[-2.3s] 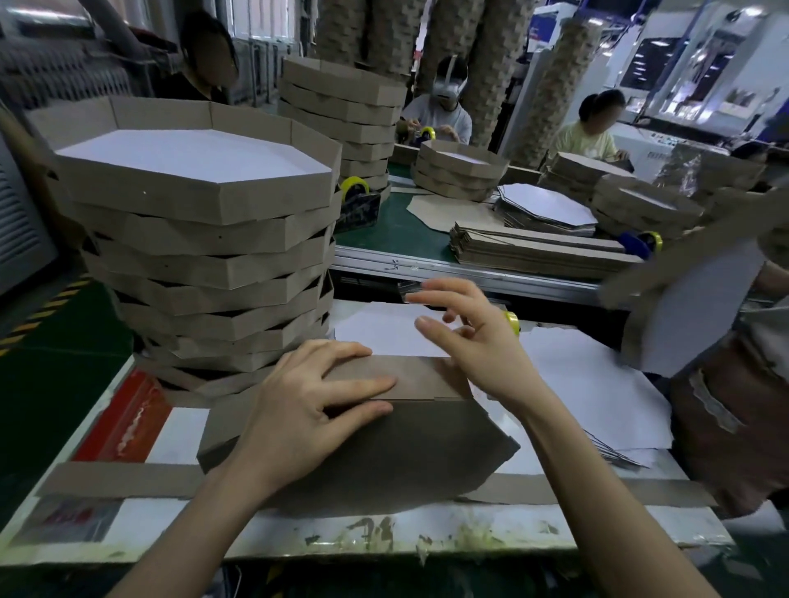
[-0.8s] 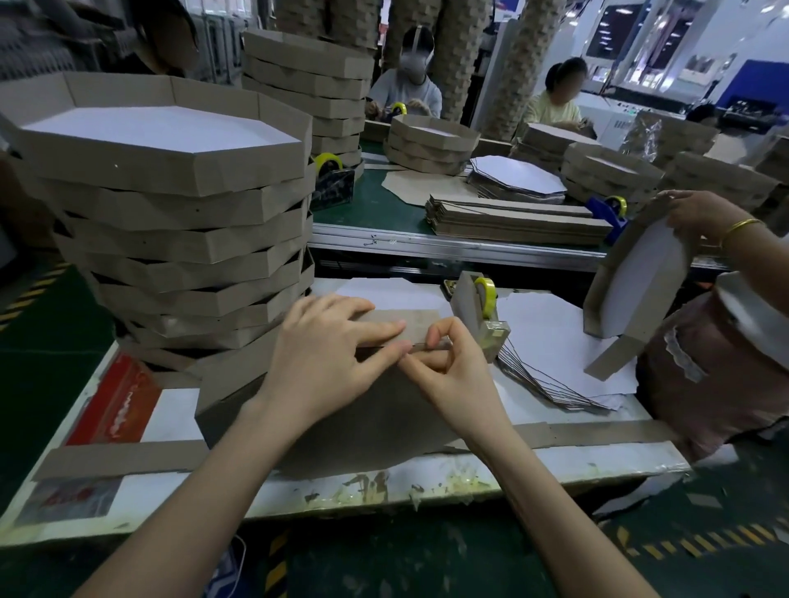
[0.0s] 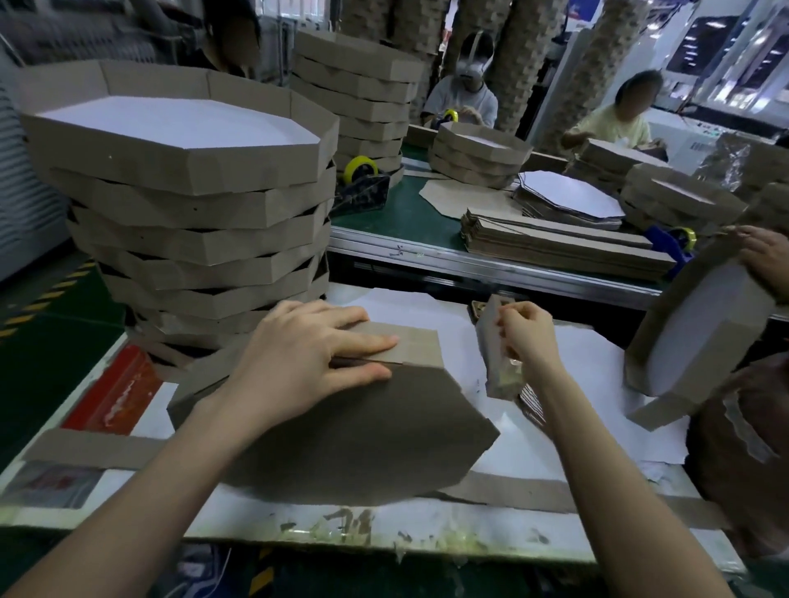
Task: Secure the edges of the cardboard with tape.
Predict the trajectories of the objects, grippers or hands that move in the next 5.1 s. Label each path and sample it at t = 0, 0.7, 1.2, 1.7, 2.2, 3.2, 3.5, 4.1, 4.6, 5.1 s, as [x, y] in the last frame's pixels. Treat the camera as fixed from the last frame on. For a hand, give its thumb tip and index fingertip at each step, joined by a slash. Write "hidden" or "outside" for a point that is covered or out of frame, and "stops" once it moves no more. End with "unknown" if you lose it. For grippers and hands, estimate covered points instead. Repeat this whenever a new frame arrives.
octagonal brown cardboard tray: [345, 417] [372, 396] [382, 387] [352, 401] [388, 432] [365, 448] [360, 442] [362, 449] [352, 465] [365, 463]
piece of clear tape: hidden hidden [523, 367] [502, 342] [453, 288] [407, 304] [445, 299] [452, 337] [411, 431] [438, 421]
left hand: [388, 364]/[394, 336] [394, 346]/[403, 316] [401, 341]/[410, 312] [463, 379]/[442, 308] [408, 401]/[392, 316] [375, 415]/[398, 379] [384, 390]/[399, 372] [396, 397]/[388, 388] [382, 405]/[428, 375] [432, 416]/[433, 391]
right hand: [509, 315]/[496, 315] [514, 351]/[509, 354] [518, 379]/[515, 387] [453, 319]/[440, 307] [461, 349]/[448, 300] [412, 377]/[406, 314] [456, 324]/[446, 315] [455, 345]/[474, 344] [417, 425]/[439, 425] [431, 430]/[474, 434]

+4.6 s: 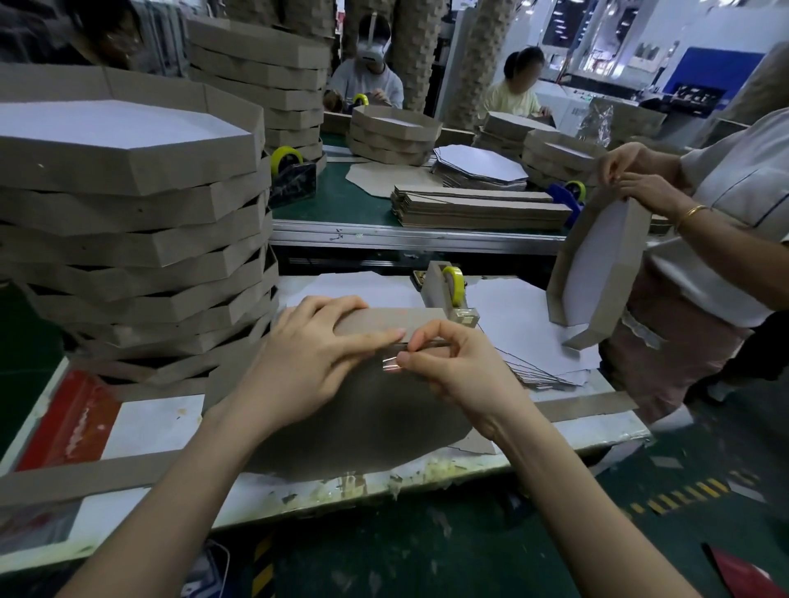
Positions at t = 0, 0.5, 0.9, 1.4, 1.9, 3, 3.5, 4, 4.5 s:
octagonal brown cardboard tray: [351, 397] [360, 397] [354, 388] [361, 386] [380, 384] [351, 397] [360, 387] [374, 365] [392, 349]
piece of clear tape: [393, 361] [412, 351] hidden hidden hidden hidden hidden hidden hidden
left hand: [366, 344]/[399, 314] [408, 344]/[404, 328] [397, 334]/[393, 319] [395, 372]/[405, 282] [438, 353]/[420, 262] [366, 364]/[370, 322] [370, 351]/[382, 324] [384, 314]/[397, 298] [392, 300]/[399, 287]
right hand: [397, 357]/[414, 350] [407, 361]/[442, 354] [422, 363]/[424, 355] [441, 309]/[418, 327] [444, 302]/[465, 337] [383, 326]/[390, 336] [389, 323]/[397, 334] [452, 316]/[451, 316] [455, 311]/[452, 308]

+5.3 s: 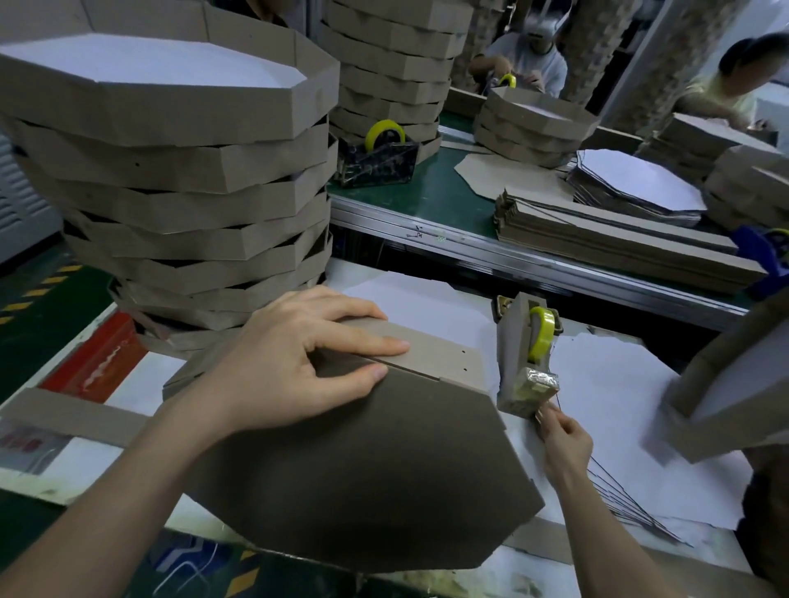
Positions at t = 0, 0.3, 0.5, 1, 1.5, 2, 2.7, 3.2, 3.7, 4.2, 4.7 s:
octagonal brown cardboard tray: [351, 446] [340, 450] [314, 456] [265, 501] [266, 508] [265, 511] [277, 496] [269, 515] [258, 517] [248, 515] [268, 496]
piece of clear tape: [542, 401] [497, 386] [481, 318] [355, 397] [338, 438] hidden hidden hidden hidden hidden hidden
left hand: [383, 363]/[409, 342] [363, 364]/[395, 344] [346, 375]/[379, 352] [330, 404]/[350, 291] [318, 417]/[374, 384] [386, 422]/[393, 391] [373, 486]/[398, 328] [288, 509]/[340, 301] [223, 485]/[265, 333] [273, 463]/[323, 365] [320, 426]/[365, 382]
right hand: [539, 413]/[535, 420] [501, 390]/[503, 385] [493, 329]/[495, 311] [405, 427]/[357, 417] [379, 493]/[321, 459] [382, 506]/[341, 481] [437, 407]/[409, 438] [426, 408]/[427, 402] [345, 400]/[341, 402] [331, 399]/[333, 400] [512, 347]/[496, 345]

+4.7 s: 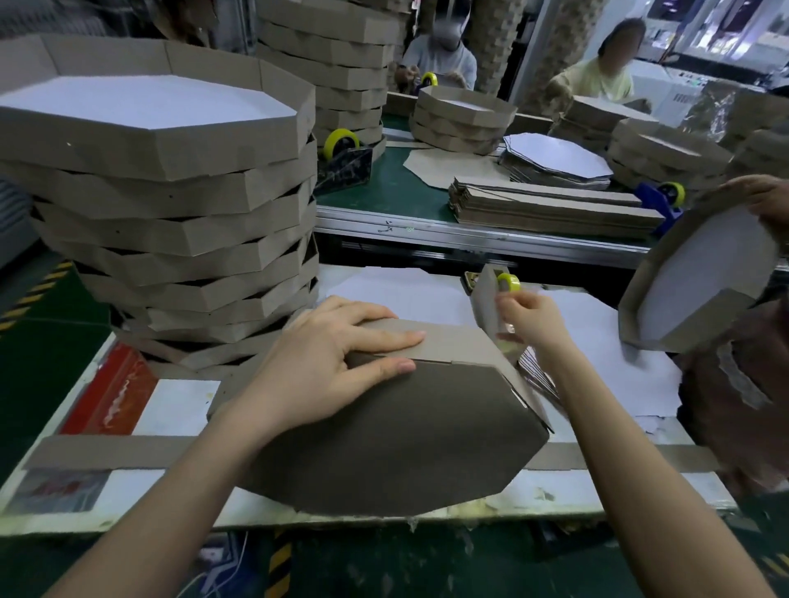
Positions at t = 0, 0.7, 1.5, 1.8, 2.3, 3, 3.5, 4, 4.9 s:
octagonal brown cardboard tray: [385, 419] [436, 372] [435, 373] [424, 377] [390, 401] [355, 445] [360, 446] [360, 441] [404, 397]
piece of clear tape: hidden hidden [525, 342] [507, 320] [463, 265] [427, 351] [410, 368] hidden hidden
left hand: [415, 360]/[429, 330] [459, 311]/[463, 295] [452, 312]/[460, 287] [438, 316]/[446, 291] [409, 321]/[419, 299] [395, 365]/[401, 281] [389, 364]/[423, 334] [424, 344]/[432, 337] [429, 338]/[440, 312]
right hand: [502, 301]/[489, 303] [513, 325]/[511, 326] [522, 350]/[520, 356] [521, 382]/[524, 388] [467, 279]/[474, 270] [463, 374]/[468, 354] [443, 414]/[402, 380] [467, 419]/[442, 429] [508, 332]/[517, 334]

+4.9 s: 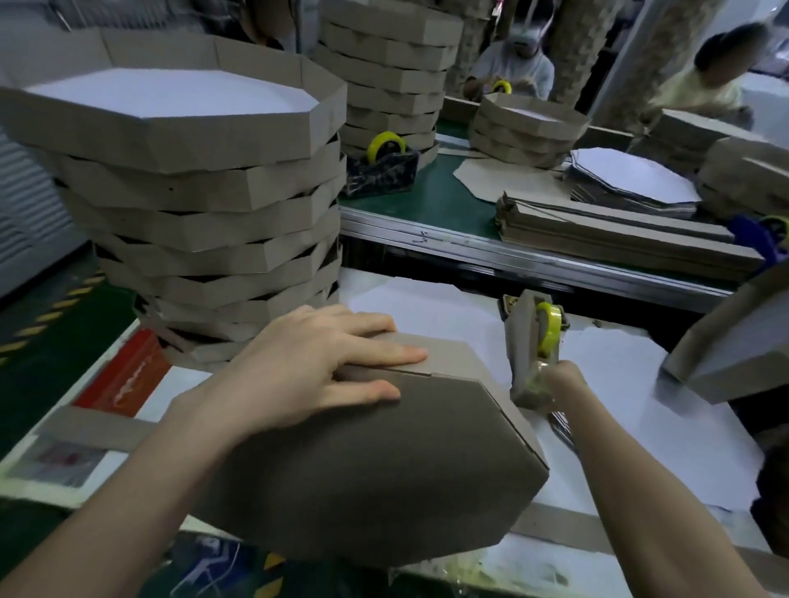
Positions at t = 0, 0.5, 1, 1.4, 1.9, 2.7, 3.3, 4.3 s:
octagonal brown cardboard tray: [364, 450] [371, 432] [367, 429] [369, 427] [360, 434] [336, 478] [299, 473] [287, 484]
piece of clear tape: hidden hidden [554, 375] hidden hidden [436, 295] [322, 289] [395, 305]
left hand: [403, 384]/[430, 350] [406, 364]/[429, 331] [398, 372]/[437, 335] [375, 368]/[433, 326] [395, 367]/[432, 328] [380, 457]/[410, 307] [301, 424]/[332, 341] [309, 421]/[345, 396]
right hand: [539, 371]/[551, 375] [548, 362]/[548, 364] [547, 385]/[547, 381] [542, 413]/[537, 418] [489, 321]/[490, 298] [452, 383]/[447, 304] [324, 371]/[336, 297] [414, 321]/[400, 315]

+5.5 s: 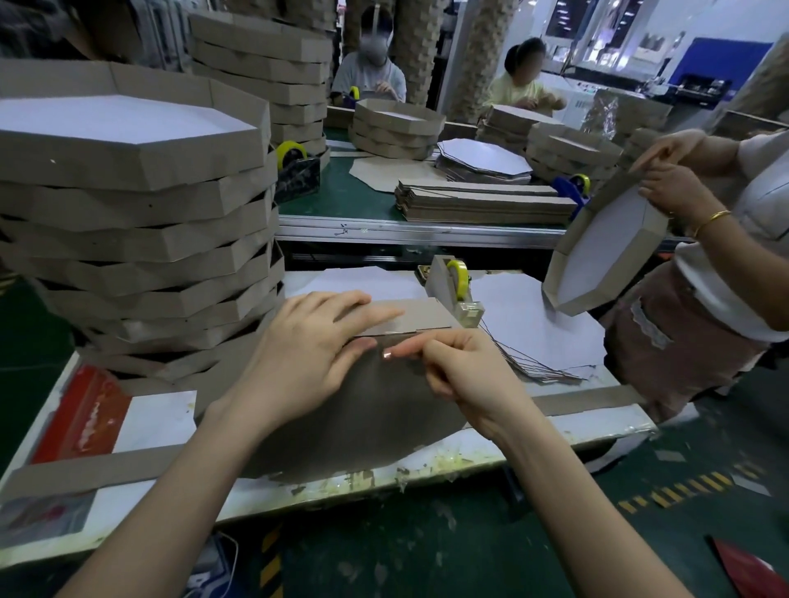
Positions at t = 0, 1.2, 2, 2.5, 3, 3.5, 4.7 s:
octagonal brown cardboard tray: [345, 395] [364, 369] [381, 333] [390, 331] [377, 339] [362, 356] [364, 364]
piece of clear tape: [387, 349] hidden [378, 282] [386, 280] hidden hidden hidden
piece of clear tape: hidden hidden hidden [477, 318] [463, 300] [438, 268] [425, 287]
left hand: [369, 337]/[390, 311] [403, 317]/[395, 298] [394, 289]/[379, 263] [400, 288]/[385, 263] [420, 297]/[389, 251] [420, 310]/[394, 258] [417, 319]/[421, 282]
right hand: [421, 349]/[391, 356] [468, 260]/[456, 260] [467, 304]/[469, 305] [471, 321]/[471, 324] [446, 296]/[436, 290] [442, 260]/[427, 211] [428, 278]/[404, 254]

